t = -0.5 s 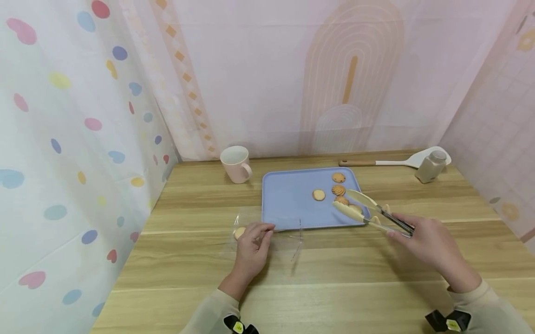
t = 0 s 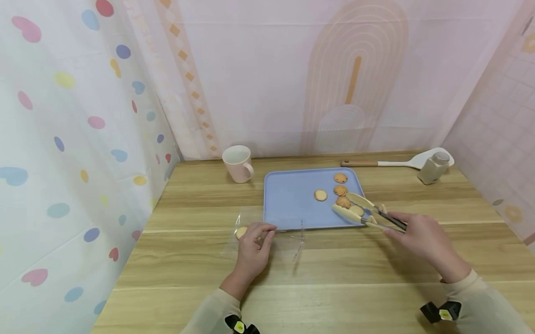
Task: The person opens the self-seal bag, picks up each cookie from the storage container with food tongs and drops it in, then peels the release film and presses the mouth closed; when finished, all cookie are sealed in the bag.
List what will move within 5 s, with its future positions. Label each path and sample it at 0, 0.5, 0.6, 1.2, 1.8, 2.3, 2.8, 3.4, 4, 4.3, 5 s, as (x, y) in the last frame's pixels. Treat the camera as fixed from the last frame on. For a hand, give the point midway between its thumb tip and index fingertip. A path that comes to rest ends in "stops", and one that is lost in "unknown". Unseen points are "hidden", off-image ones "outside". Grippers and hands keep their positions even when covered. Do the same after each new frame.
cream-tipped metal tongs: (371, 216) (355, 221) (353, 220) (357, 215) (357, 216) (355, 213) (353, 217) (352, 218) (344, 247) (327, 247) (287, 240)
scalloped golden cookie: (343, 202) (329, 210) (328, 210) (327, 209) (326, 210) (324, 204) (322, 207) (320, 205) (300, 232) (289, 236) hidden
right hand: (370, 220) (357, 225) (354, 225) (357, 218) (357, 219) (356, 219) (356, 221) (354, 224) (350, 251) (333, 250) (287, 240)

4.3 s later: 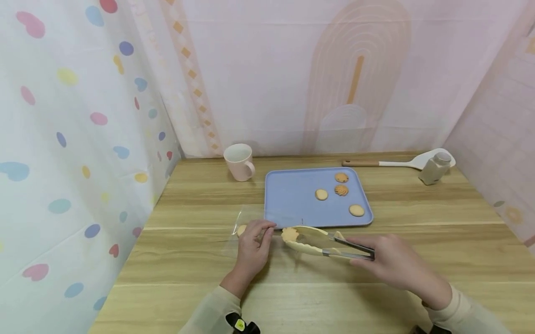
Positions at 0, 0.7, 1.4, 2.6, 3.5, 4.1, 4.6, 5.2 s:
cream-tipped metal tongs: (329, 246) (288, 238) (294, 240) (311, 240) (378, 215) (380, 221) (371, 219) (359, 215)
pale round cookie: (357, 211) (357, 211) (357, 211) (357, 211) (357, 211) (357, 211) (347, 208) (330, 206)
right hand: (334, 248) (288, 239) (295, 242) (315, 240) (382, 222) (384, 225) (371, 223) (360, 221)

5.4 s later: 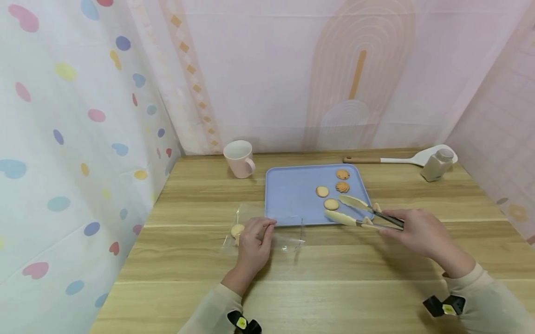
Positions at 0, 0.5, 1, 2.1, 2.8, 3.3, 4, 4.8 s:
cream-tipped metal tongs: (364, 215) (360, 213) (360, 213) (342, 235) (310, 238) (312, 238) (316, 236) (304, 236)
pale round cookie: (331, 204) (331, 204) (331, 204) (301, 223) (276, 230) (270, 234) stops
right hand: (365, 220) (361, 217) (361, 219) (347, 239) (313, 241) (314, 240) (320, 237) (309, 237)

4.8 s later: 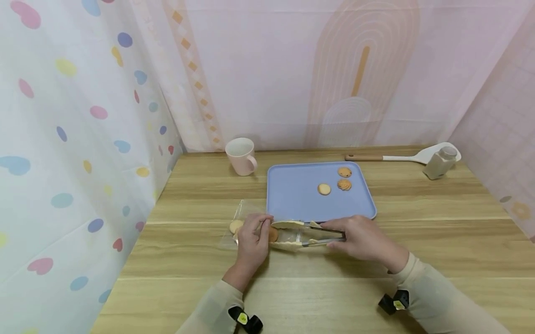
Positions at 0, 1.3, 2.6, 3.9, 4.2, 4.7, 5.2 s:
cream-tipped metal tongs: (306, 234) (295, 230) (352, 206) (351, 203) (340, 200) (333, 197) (333, 198)
pale round cookie: (324, 189) (324, 189) (324, 189) (324, 189) (313, 187) (310, 187) (307, 189)
right hand: (311, 235) (298, 232) (355, 214) (351, 209) (341, 206) (333, 203) (332, 205)

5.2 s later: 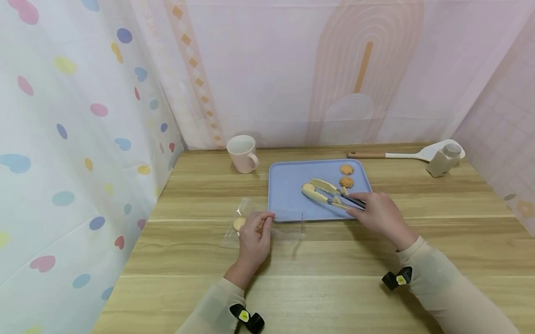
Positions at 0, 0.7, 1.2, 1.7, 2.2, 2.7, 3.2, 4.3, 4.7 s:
cream-tipped metal tongs: (334, 196) (337, 202) (342, 207) (346, 210) (350, 206) (348, 202) (347, 206) (333, 231) (318, 231)
pale round cookie: (308, 187) (305, 191) (313, 212) (313, 212) (315, 210) (317, 200) (318, 199) (296, 225) (283, 226)
right hand: (333, 203) (339, 210) (344, 214) (349, 214) (352, 210) (349, 206) (349, 210) (335, 235) (322, 234)

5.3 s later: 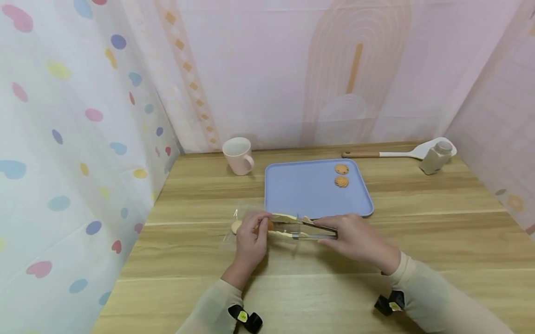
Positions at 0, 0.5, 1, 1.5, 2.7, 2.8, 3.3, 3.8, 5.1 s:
cream-tipped metal tongs: (298, 227) (285, 228) (318, 236) (372, 202) (364, 193) (362, 195) (351, 224) (322, 242) (288, 232)
scalloped golden cookie: (341, 182) (341, 182) (341, 182) (341, 182) (341, 181) (338, 181) (310, 207) (289, 232) hidden
right hand: (302, 232) (287, 231) (324, 239) (373, 211) (363, 202) (363, 205) (356, 233) (327, 245) (293, 236)

